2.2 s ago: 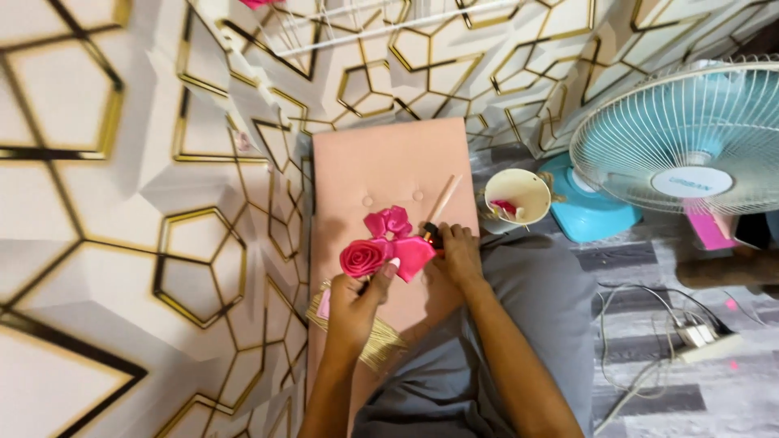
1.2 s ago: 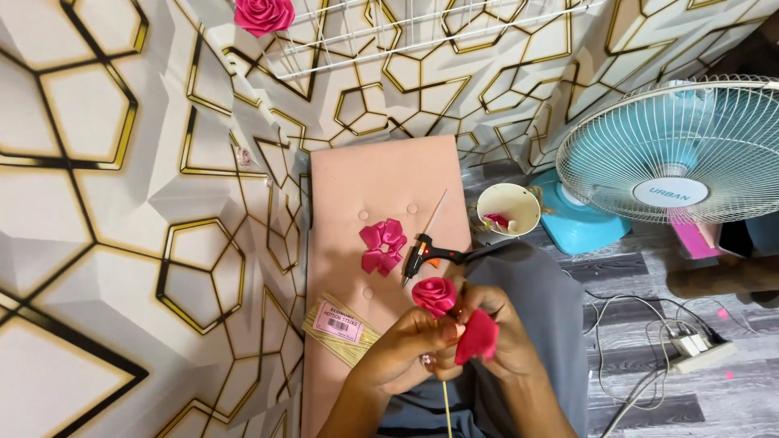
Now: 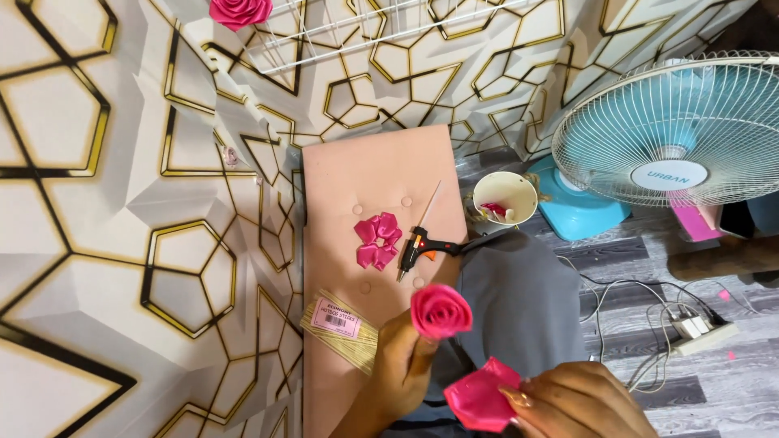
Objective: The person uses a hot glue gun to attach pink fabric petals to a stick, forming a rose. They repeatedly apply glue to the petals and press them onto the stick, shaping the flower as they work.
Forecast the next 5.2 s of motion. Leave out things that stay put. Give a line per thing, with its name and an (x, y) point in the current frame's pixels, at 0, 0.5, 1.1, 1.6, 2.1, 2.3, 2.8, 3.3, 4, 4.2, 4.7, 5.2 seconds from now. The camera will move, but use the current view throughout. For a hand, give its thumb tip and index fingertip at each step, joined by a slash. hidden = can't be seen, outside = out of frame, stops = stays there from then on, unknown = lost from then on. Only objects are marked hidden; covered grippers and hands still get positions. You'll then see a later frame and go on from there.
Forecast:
pink fabric rose on a wooden stick: (441, 311) (453, 292) (470, 313) (481, 389) (489, 392) (489, 398) (489, 414) (486, 423) (489, 428) (486, 429) (477, 426) (481, 419)
pink fabric petal: (483, 397) (473, 377) (473, 392) (476, 436) (478, 435) outside hidden hidden hidden hidden hidden hidden
left hand: (433, 334)/(456, 328) (444, 319)/(479, 343) (451, 341)/(479, 327) (458, 395)/(492, 388) (461, 414)/(485, 386) (477, 423)/(489, 381) (464, 415)/(495, 383) (460, 412)/(492, 393) (482, 395)/(493, 389) (492, 402)/(499, 382) (481, 397)/(490, 379) (475, 396)/(485, 367)
right hand: (515, 413)/(521, 392) (497, 387)/(504, 380) (500, 406)/(507, 399) outside/(516, 427) outside outside outside outside outside outside outside (521, 420)/(519, 380)

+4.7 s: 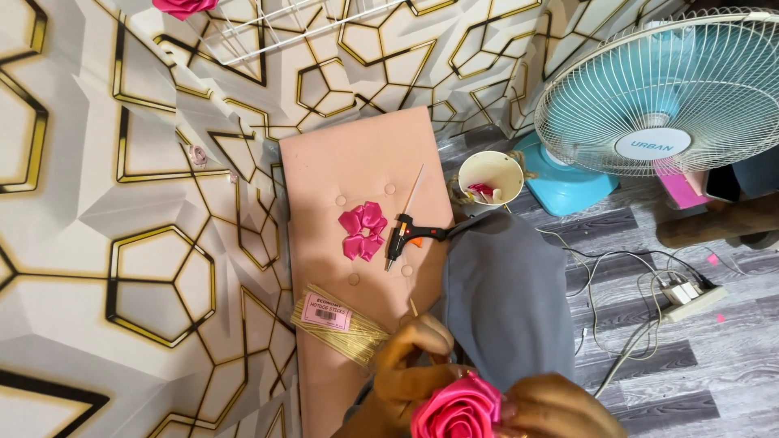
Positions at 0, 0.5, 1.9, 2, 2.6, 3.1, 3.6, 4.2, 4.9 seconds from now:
pink fabric rose on a wooden stick: (456, 415) (458, 408) (463, 395) (461, 395) (461, 396) (471, 403) (475, 414) (482, 408) (477, 421)
left hand: (455, 387)/(466, 368) (449, 387)/(460, 356) (447, 369)/(463, 343) (443, 368)/(462, 341) (449, 367)/(463, 342) (468, 362)/(473, 351) (472, 359)/(460, 354) (464, 365)/(454, 362) (472, 340)/(467, 346)
right hand: outside/(502, 422) (499, 406)/(498, 365) (498, 413)/(508, 361) (497, 421)/(509, 361) (457, 437)/(519, 363) (489, 410)/(522, 364) (541, 378)/(486, 371) (485, 432)/(543, 360) (529, 412)/(528, 378)

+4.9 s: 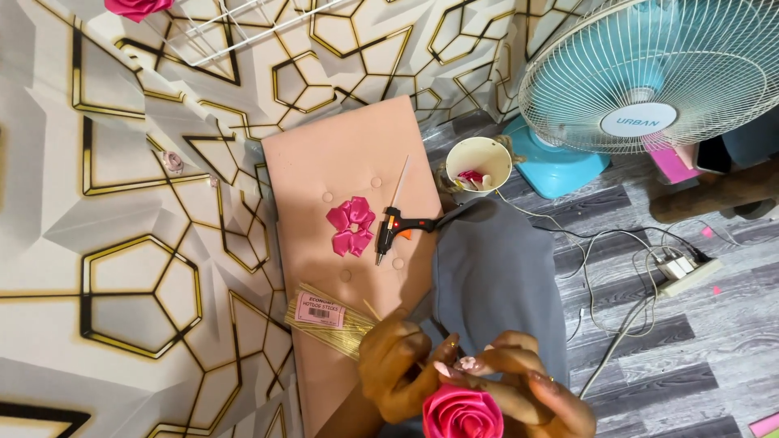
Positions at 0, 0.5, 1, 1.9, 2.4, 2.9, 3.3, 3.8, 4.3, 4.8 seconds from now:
pink fabric rose on a wooden stick: (463, 416) (460, 417) (473, 416) (480, 421) (484, 419) (448, 290) (468, 284) (467, 311) (474, 329) (490, 348)
left hand: (453, 335)/(448, 341) (459, 337)/(446, 349) (442, 397)/(457, 372) (446, 401)/(460, 390) (457, 399)/(471, 389) (437, 314)/(450, 316) (447, 317)/(460, 323) (447, 325)/(455, 340) (447, 333)/(457, 322) (461, 340)/(465, 325)
right hand: (517, 403)/(514, 369) (462, 374)/(523, 375) (503, 429)/(541, 365) (526, 390)/(516, 372) (517, 382)/(495, 355) (464, 338)/(482, 262) (475, 307)/(485, 258) (474, 335)/(493, 282) (442, 352)/(476, 299) (455, 346)/(470, 335)

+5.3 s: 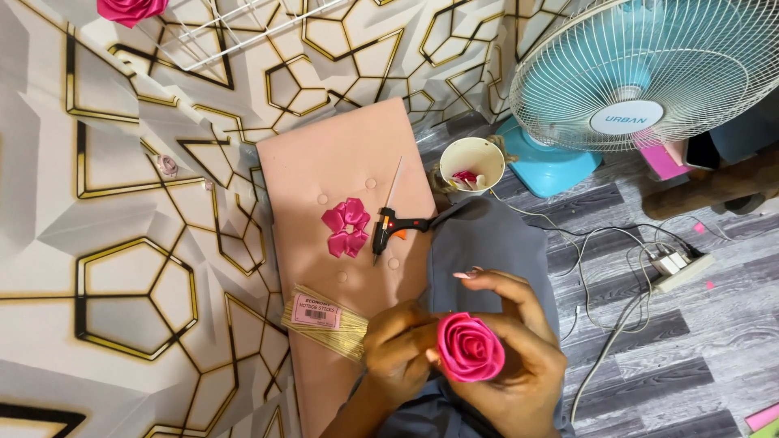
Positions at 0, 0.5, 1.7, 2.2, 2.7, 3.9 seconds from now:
pink fabric rose on a wooden stick: (470, 347) (454, 363) (454, 301) (460, 341) (470, 318) (260, 275)
left hand: (437, 352)/(452, 328) (452, 346)/(454, 345) (441, 331)/(471, 313) (445, 350)/(454, 336) (433, 316)/(445, 310) (276, 294)/(280, 288)
right hand: (434, 352)/(454, 330) (494, 409)/(531, 359) (459, 332)/(476, 269) (448, 359)/(455, 322) (456, 331)/(463, 277) (398, 288)/(389, 274)

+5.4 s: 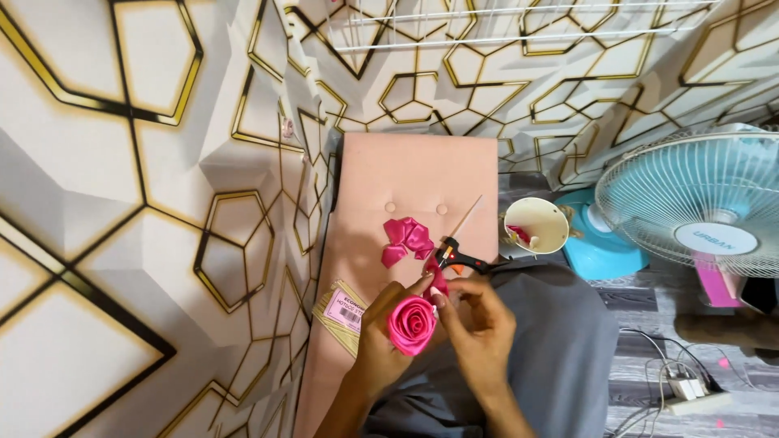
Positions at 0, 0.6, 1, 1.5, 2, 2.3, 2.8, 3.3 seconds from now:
pink fabric rose on a wooden stick: (413, 325) (384, 323) (340, 292) (318, 275) (339, 272) (369, 271) (389, 272) (390, 270)
black hot glue gun: (449, 255) (449, 255) (449, 255) (444, 255) (483, 242) (473, 246) stops
pink fabric petal: (436, 279) (438, 306) (412, 284) (388, 260) (397, 258) (412, 264) (426, 263) (422, 263)
left hand: (434, 317)/(427, 277) (427, 320)/(415, 304) (390, 297)/(390, 293) (371, 279)/(371, 273) (383, 273)/(382, 271) (395, 286)/(388, 281) (416, 282)/(407, 290) (420, 279)/(405, 297)
right hand: (437, 295)/(443, 286) (447, 314)/(450, 311) (460, 266)/(452, 269) (457, 275)/(461, 242) (488, 263)/(498, 238) (472, 266)/(489, 244) (474, 267)/(492, 245) (479, 266)/(495, 245)

